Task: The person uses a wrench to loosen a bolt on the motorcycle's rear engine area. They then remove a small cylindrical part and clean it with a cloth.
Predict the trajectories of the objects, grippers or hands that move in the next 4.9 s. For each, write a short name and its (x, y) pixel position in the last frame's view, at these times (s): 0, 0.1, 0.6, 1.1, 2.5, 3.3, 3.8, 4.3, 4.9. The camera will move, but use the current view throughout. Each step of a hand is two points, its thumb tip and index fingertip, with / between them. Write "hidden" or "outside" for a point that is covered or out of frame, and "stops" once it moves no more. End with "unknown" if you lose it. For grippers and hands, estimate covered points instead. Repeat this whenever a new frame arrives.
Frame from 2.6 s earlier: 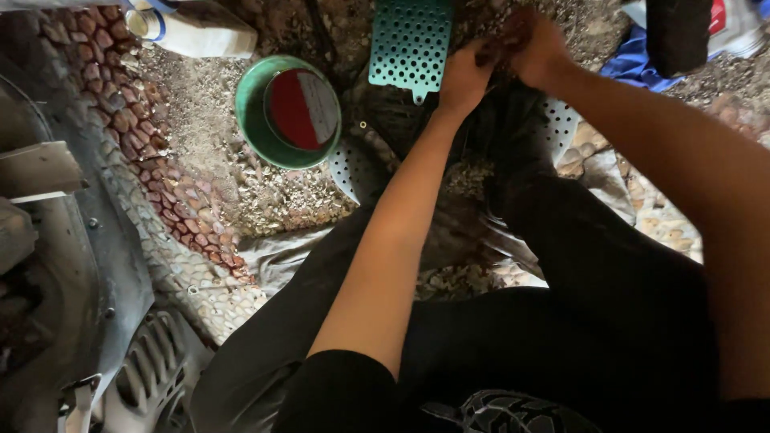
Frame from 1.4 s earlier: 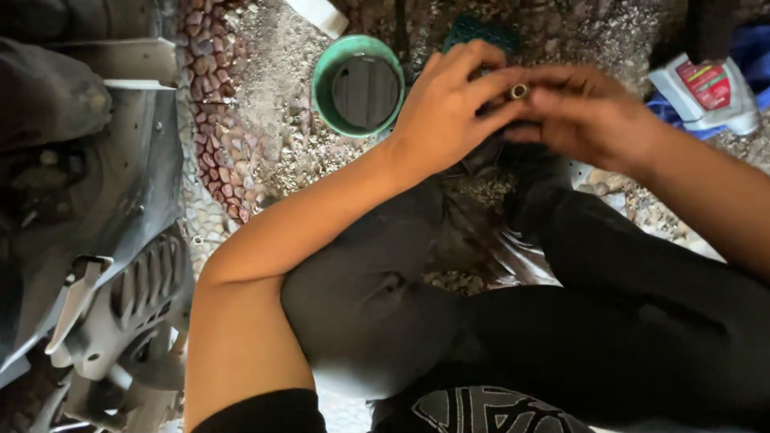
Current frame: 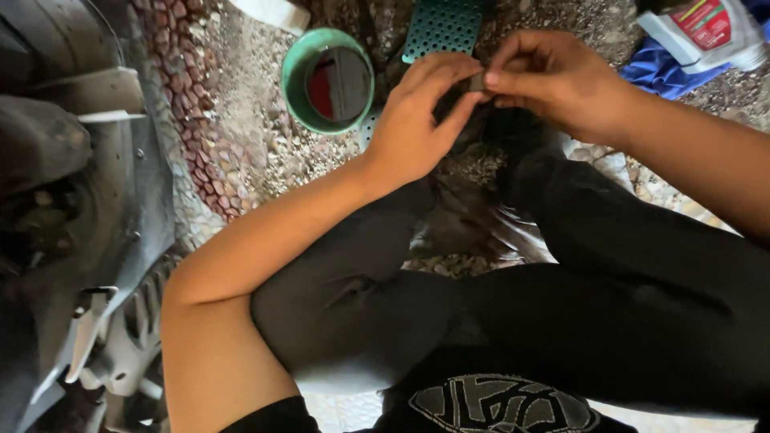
small cylindrical metal roller: (476, 82) (473, 87) (480, 107) (480, 110) (484, 96) (482, 90) (481, 90) (484, 101) (476, 95)
left hand: (475, 95)/(473, 67) (475, 101)/(471, 73) (470, 116)/(475, 90) (473, 120)/(473, 95) (480, 117)/(475, 87) (477, 102)/(477, 83) (471, 98)/(480, 89) (481, 109)/(478, 94) (468, 98)/(480, 91)
right hand: (493, 81)/(492, 77) (491, 86)/(488, 77) (498, 105)/(484, 94) (496, 108)/(482, 98) (496, 108)/(491, 87) (492, 106)/(500, 84) (485, 111)/(480, 81) (492, 113)/(484, 94) (487, 112)/(482, 87)

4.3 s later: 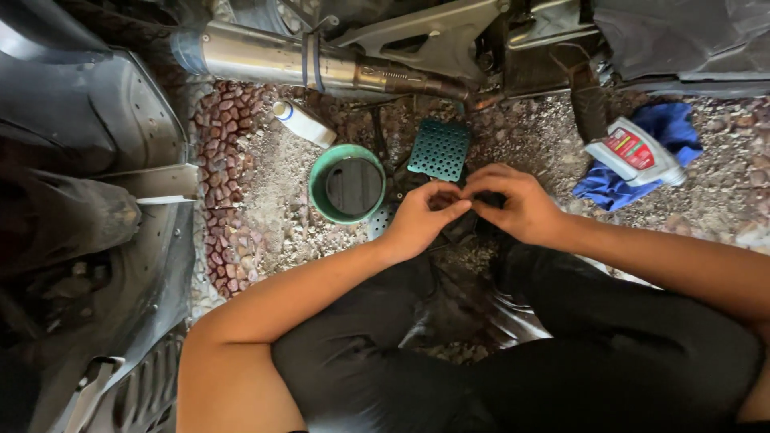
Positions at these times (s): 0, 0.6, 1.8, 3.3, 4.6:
small cylindrical metal roller: (468, 200) (461, 195) (462, 197) (465, 204) (493, 237)
left hand: (466, 205)/(463, 195) (455, 197)/(465, 192) (459, 204)/(460, 191) (465, 215)/(465, 192) (480, 255)/(477, 225)
right hand: (474, 208)/(467, 194) (470, 207)/(466, 189) (470, 205)/(468, 185) (474, 213)/(470, 196) (515, 240)/(507, 218)

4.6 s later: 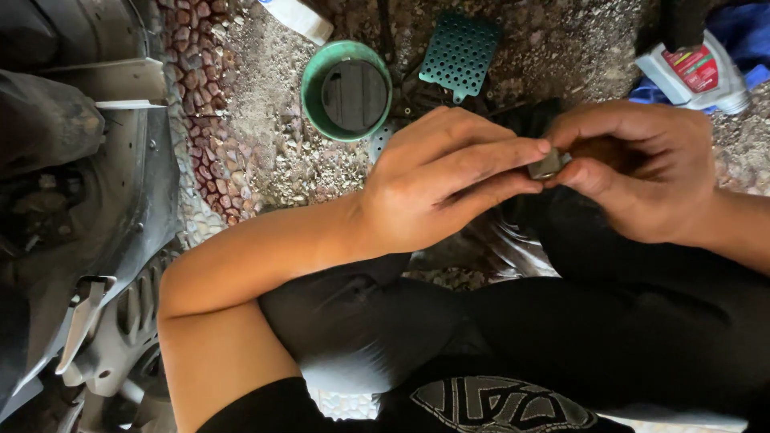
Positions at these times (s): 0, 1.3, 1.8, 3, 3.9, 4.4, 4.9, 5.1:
small cylindrical metal roller: (545, 165) (457, 118) (473, 114) hidden (515, 159) (518, 146) (516, 133) (514, 140)
dark green cloth: (527, 120) (527, 120) (510, 116) (530, 135) (541, 120) (517, 128) (514, 146) (508, 141)
left hand: (529, 188)/(539, 148) (465, 125)/(464, 115) (476, 127)/(474, 107) (509, 169)/(513, 136) (509, 167)/(515, 136) (511, 164)/(521, 132) (502, 145)/(510, 111) (508, 156)/(515, 121)
right hand: (570, 170)/(561, 140) (531, 118)/(527, 112) (544, 142)/(535, 134) (541, 159)/(539, 148) (563, 127)/(577, 90) (573, 94)/(562, 82) (544, 154)/(544, 107) (538, 157)/(543, 120)

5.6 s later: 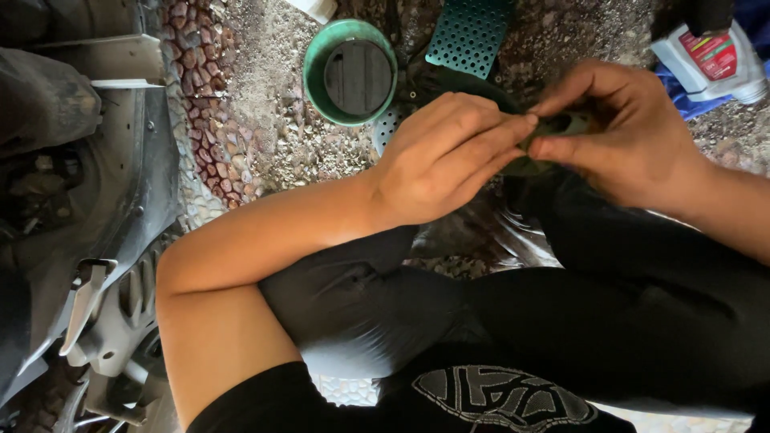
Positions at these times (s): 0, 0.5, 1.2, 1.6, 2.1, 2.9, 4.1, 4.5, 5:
dark green cloth: (547, 135) (535, 139) (547, 115) (538, 121) (541, 140) (551, 135) (549, 137) (536, 132) (519, 139)
left hand: (513, 146)/(525, 116) (516, 136)/(525, 100) (513, 146)/(527, 116) (509, 136)/(515, 102) (503, 138)/(516, 116) (516, 142)/(522, 122) (519, 152)/(525, 112) (510, 141)/(520, 100) (508, 143)/(509, 111)
right hand: (544, 149)/(544, 115) (551, 120)/(537, 104) (539, 143)/(547, 102) (552, 118)/(538, 90) (555, 130)/(533, 109) (556, 142)/(537, 106) (564, 126)/(534, 101) (541, 134)/(526, 92) (529, 115)/(534, 107)

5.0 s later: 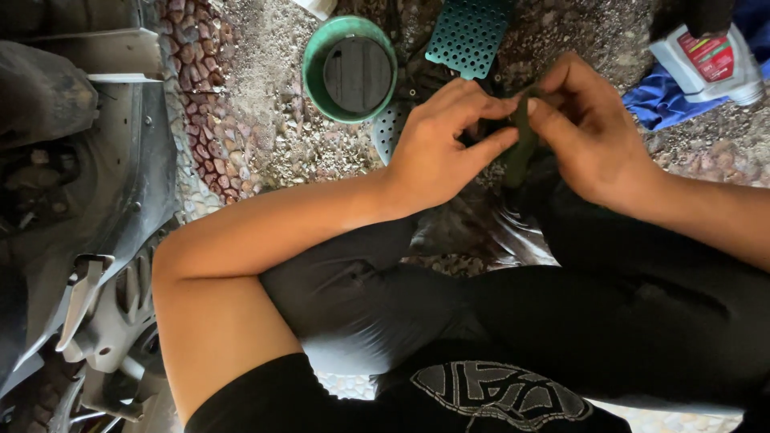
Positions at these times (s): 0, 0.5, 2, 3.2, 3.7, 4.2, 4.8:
dark green cloth: (522, 135) (528, 136) (541, 81) (535, 112) (526, 133) (537, 134) (540, 125)
left hand: (511, 139)/(513, 105) (523, 134)/(519, 101) (505, 119)/(510, 89) (510, 123)/(516, 91) (513, 132)/(513, 100) (516, 137)/(512, 113) (513, 142)/(508, 121)
right hand: (533, 110)/(539, 102) (533, 94)/(533, 103) (562, 88)/(583, 49) (552, 123)/(570, 89) (537, 125)/(537, 115) (543, 125)/(555, 104) (539, 128)/(562, 104)

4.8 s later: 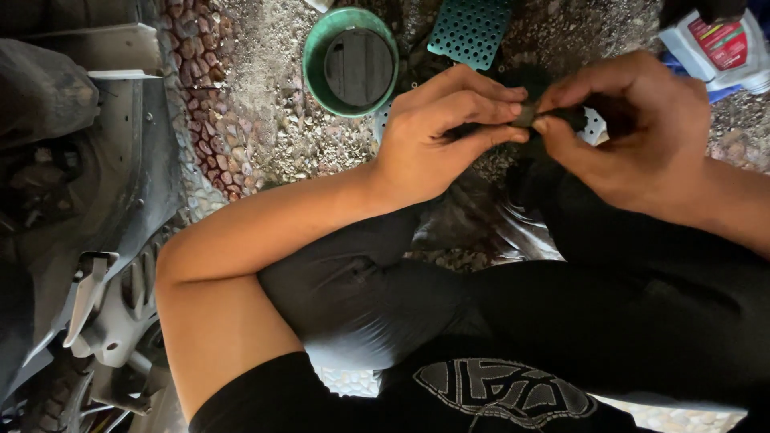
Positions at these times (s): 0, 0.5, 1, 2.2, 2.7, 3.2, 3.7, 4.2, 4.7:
small cylindrical metal roller: (523, 115) (520, 115) (525, 107) (528, 118) (532, 109) (526, 112) (531, 118) (529, 125) (536, 147)
dark green cloth: (544, 120) (531, 142) (511, 145) (495, 152) (507, 141) (507, 142) (505, 133) (506, 121) (507, 142)
left hand: (516, 138)/(511, 117) (512, 138)/(502, 113) (510, 131)/(511, 117) (522, 148)/(507, 113) (514, 119)/(527, 93) (505, 116)/(507, 95) (490, 118)/(485, 101) (501, 142)/(494, 109) (484, 149)/(460, 148)
right hand: (543, 123)/(567, 99) (550, 117)/(559, 112) (537, 132)/(539, 107) (544, 136)/(547, 114) (540, 119)/(547, 76) (539, 121)/(538, 91) (519, 137)/(523, 98) (524, 142)/(530, 104) (528, 167)/(527, 136)

